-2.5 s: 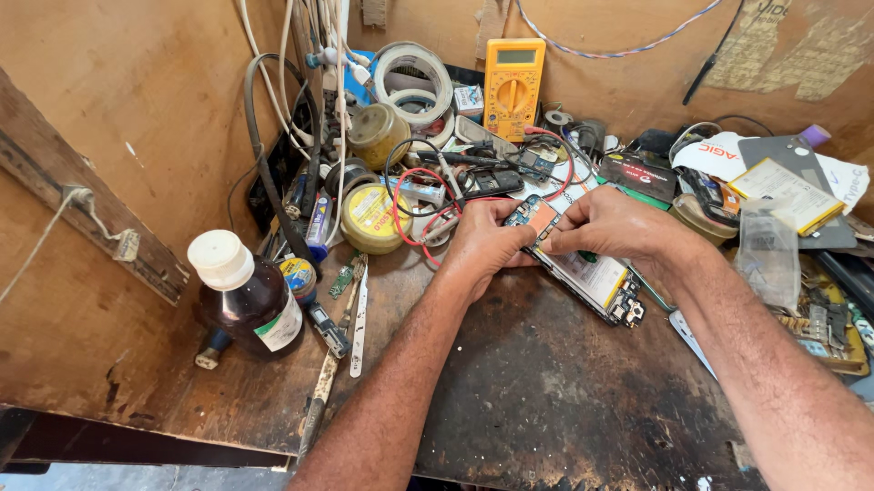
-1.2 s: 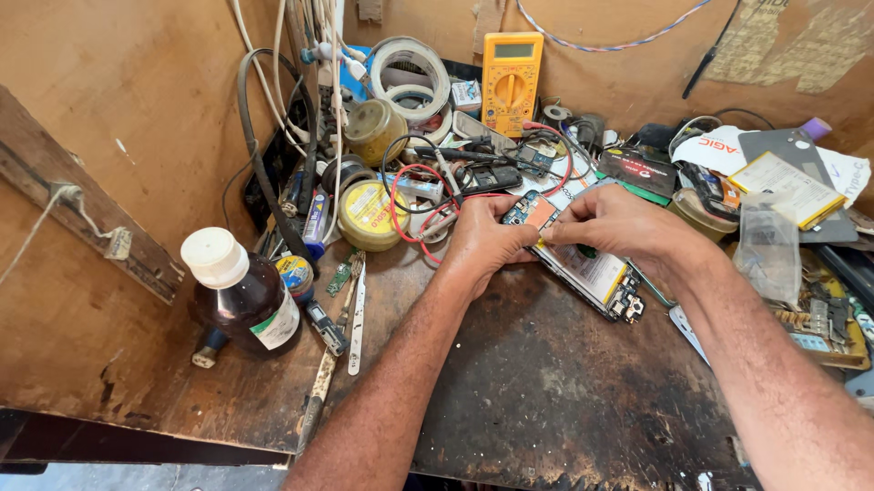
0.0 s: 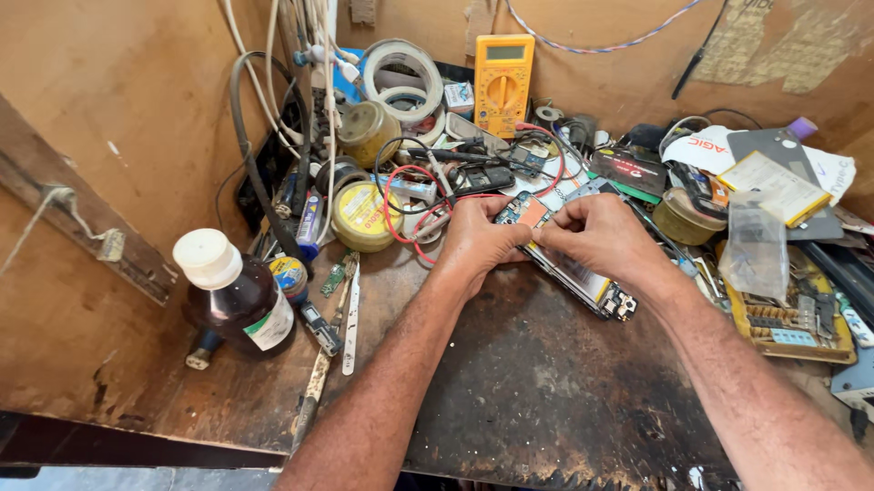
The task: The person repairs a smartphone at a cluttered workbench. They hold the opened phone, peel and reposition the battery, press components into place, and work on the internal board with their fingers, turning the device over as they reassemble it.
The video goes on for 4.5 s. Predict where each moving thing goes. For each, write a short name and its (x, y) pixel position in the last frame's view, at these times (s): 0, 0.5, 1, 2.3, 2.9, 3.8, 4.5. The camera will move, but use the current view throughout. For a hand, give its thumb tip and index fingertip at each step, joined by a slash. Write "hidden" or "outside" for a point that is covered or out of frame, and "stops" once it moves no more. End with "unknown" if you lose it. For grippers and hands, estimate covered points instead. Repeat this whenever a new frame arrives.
opened smartphone with exposed battery: (561, 254) (558, 256) (556, 255) (555, 249) (564, 254) (566, 228) (562, 227)
left hand: (536, 232)/(534, 210) (532, 236)/(532, 212) (533, 232)/(530, 210) (520, 226)/(534, 202) (525, 218)/(535, 205) (515, 212)/(504, 189) (520, 226)/(505, 181)
right hand: (540, 236)/(555, 248) (542, 242)/(552, 247) (538, 235)/(550, 251) (538, 236)/(549, 243) (623, 226)/(613, 229) (567, 236)/(566, 212) (543, 232)/(559, 189)

